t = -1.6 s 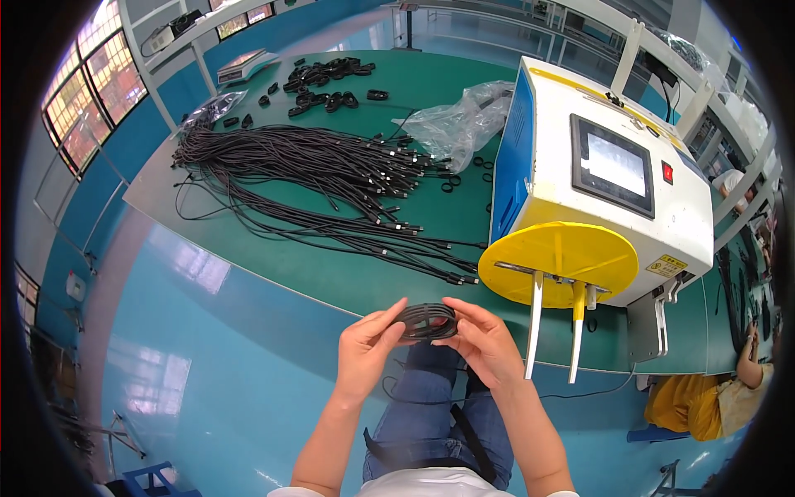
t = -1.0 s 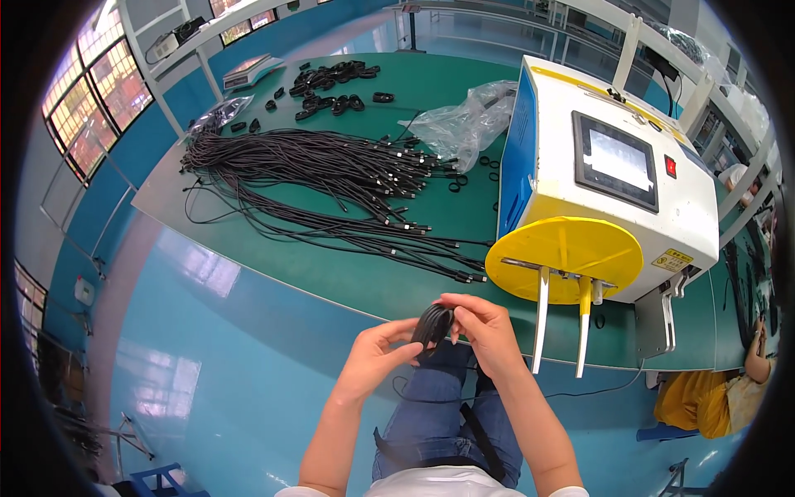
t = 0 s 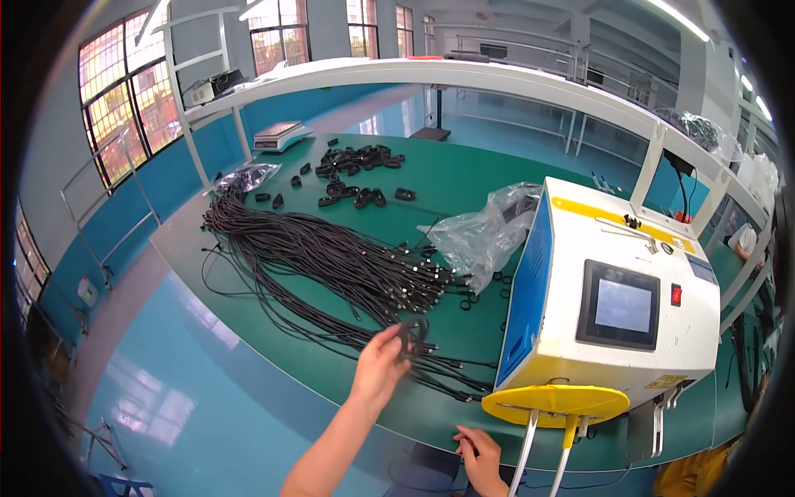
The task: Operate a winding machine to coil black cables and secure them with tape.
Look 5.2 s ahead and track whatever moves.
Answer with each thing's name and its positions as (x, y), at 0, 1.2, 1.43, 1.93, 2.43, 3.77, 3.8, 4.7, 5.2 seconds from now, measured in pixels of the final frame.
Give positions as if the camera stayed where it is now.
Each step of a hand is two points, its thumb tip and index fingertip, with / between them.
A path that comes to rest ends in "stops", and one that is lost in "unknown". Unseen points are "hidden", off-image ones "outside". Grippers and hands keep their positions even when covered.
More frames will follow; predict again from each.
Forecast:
coiled black cable: (411, 337) (410, 219) stops
long black cable: hidden hidden hidden (373, 354) (503, 452) (518, 397) (521, 396) (510, 405) (480, 407)
left hand: (396, 340)/(397, 328) (404, 380)/(411, 371) (408, 377)/(415, 370) (402, 364)/(400, 357) (506, 463)/(517, 457) (506, 405)/(506, 401) (505, 406)/(505, 402) (475, 410)/(476, 407) (448, 410)/(453, 406)
right hand: (463, 437)/(461, 425) (464, 437)/(459, 424) (466, 433)/(460, 421) (463, 433)/(457, 422) outside (567, 417)/(565, 414) (567, 416)/(565, 414) (573, 419)/(581, 408) (572, 447)/(573, 438)

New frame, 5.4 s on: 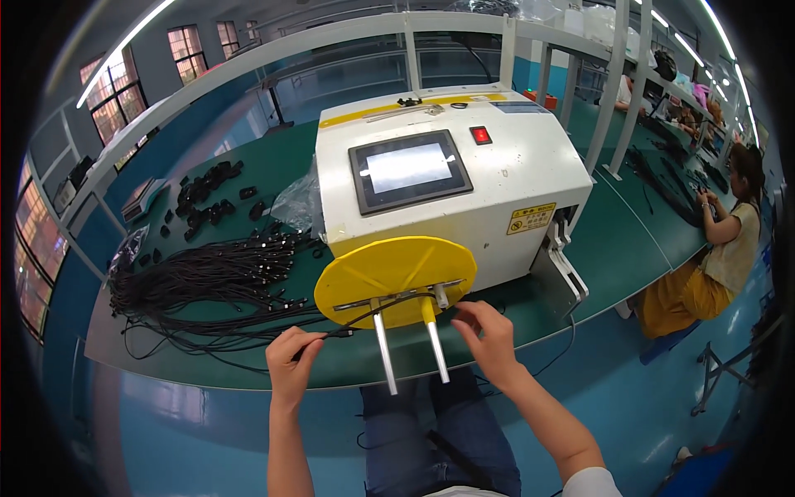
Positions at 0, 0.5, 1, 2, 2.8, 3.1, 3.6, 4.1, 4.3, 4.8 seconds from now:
long black cable: (348, 324) (349, 324) (349, 322) (331, 333) (331, 327) (330, 325) (335, 331) stops
right hand: (458, 321)/(460, 308) (445, 314)/(448, 310) (443, 314)/(447, 310) (465, 315)/(467, 308) (440, 313)/(448, 312) (440, 311)/(447, 313) (443, 313)/(452, 310) (473, 315)/(476, 307) stops

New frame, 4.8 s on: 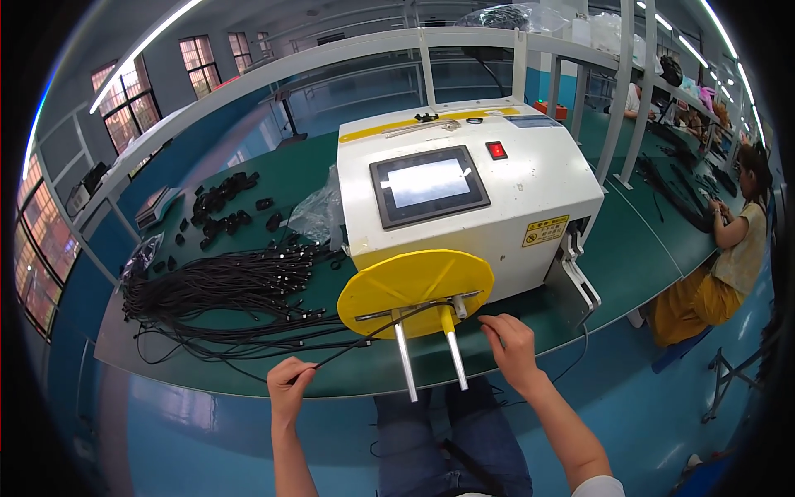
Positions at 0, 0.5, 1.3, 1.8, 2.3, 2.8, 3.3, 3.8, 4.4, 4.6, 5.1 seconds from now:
long black cable: (352, 345) (359, 349) (428, 357) (428, 354) (429, 359) (445, 360) (452, 355) (438, 359) (435, 357) stops
left hand: (314, 372)/(316, 366) (319, 369)/(319, 362) (389, 389)/(396, 370) (434, 391)/(444, 378) (434, 386)/(431, 384) (452, 397)/(439, 336) (443, 365)/(444, 331) (434, 371)/(420, 330) (403, 384)/(400, 356) (399, 378)/(402, 355) (402, 370)/(399, 357)
right hand: (486, 327)/(484, 320) (485, 330)/(481, 322) (487, 338)/(482, 329) (485, 355)/(479, 346) (466, 374)/(465, 359) (461, 374)/(459, 367) (466, 370)/(465, 364) (458, 374)/(459, 363) (472, 361)/(468, 360) stops

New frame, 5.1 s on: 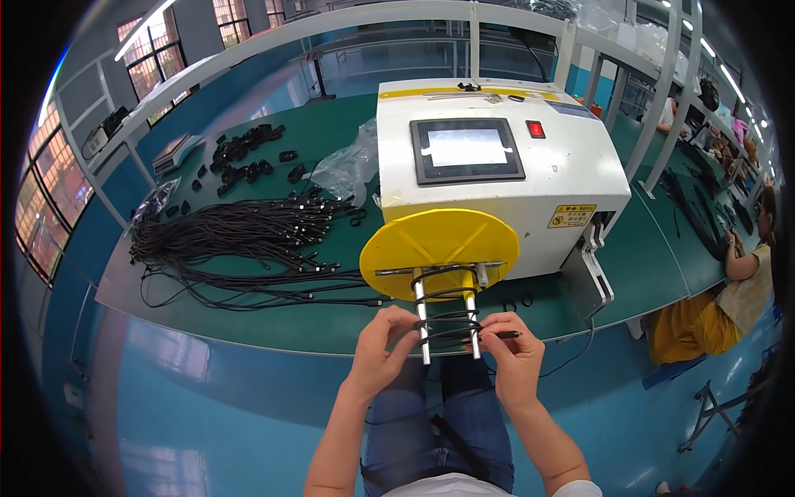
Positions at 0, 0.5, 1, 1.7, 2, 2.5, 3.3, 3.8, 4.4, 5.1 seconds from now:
left hand: (413, 334)/(412, 320) (416, 330)/(414, 319) (418, 333)/(414, 321) (422, 336)/(414, 327) (414, 333)/(409, 328) (409, 342)/(407, 338) (418, 341)/(416, 338) (415, 339)/(416, 319) (425, 356)/(437, 344) (505, 476)/(513, 465)
right hand: (483, 335)/(481, 331) (482, 336)/(481, 332) (478, 336)/(481, 325) (482, 343)/(486, 335) (477, 341)/(486, 329) (477, 335)/(485, 328) (486, 337)/(490, 336) (489, 338)/(490, 338) (456, 348)/(453, 345) (487, 346)/(464, 336)

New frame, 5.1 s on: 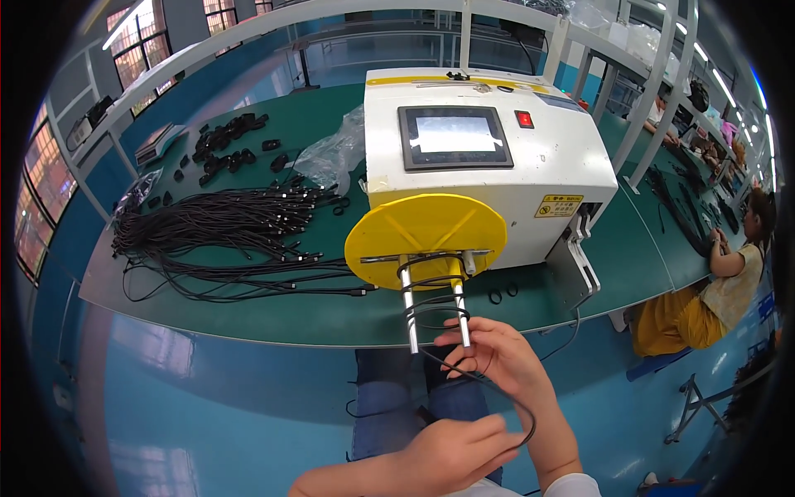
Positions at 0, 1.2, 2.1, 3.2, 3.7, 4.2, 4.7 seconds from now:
long black cable: (436, 313) (436, 301) (430, 301) (431, 289) (436, 285) (435, 289) (420, 288)
left hand: (497, 466)/(504, 454) (399, 325)/(401, 323) (394, 298)/(398, 291) (396, 289)/(394, 289) (406, 282)/(401, 287) (392, 287)/(396, 291) (399, 323)/(395, 346)
right hand: (472, 335)/(448, 325) (609, 304)/(587, 304) (590, 304)/(572, 304) (572, 316)/(553, 340) (532, 300)/(524, 314) (572, 285)/(555, 289) (354, 358)/(341, 364)

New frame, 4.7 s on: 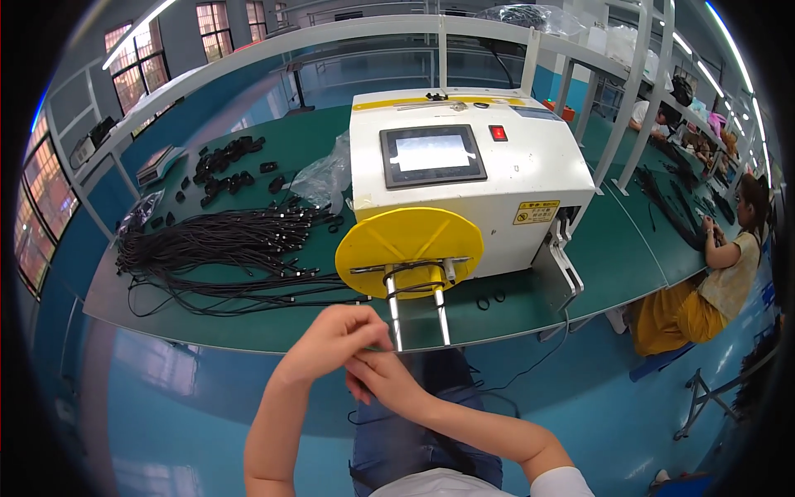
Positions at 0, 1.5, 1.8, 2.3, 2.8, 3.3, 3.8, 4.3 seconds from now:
long black cable: (404, 294) (417, 294) (418, 306) (465, 322) (366, 315) (332, 312) (332, 310) (405, 327)
left hand: (385, 327)/(382, 349) (356, 368)/(363, 372) (409, 441)/(400, 441) (355, 391)/(370, 373) (363, 337)/(375, 345) (296, 326)/(299, 337) (296, 324)/(300, 335) (347, 341)/(351, 339)
right hand: (346, 362)/(334, 368) (445, 349)/(439, 329) (405, 393)/(395, 371) (564, 382)/(539, 400) (424, 402)/(420, 395) (420, 401)/(413, 388) unknown

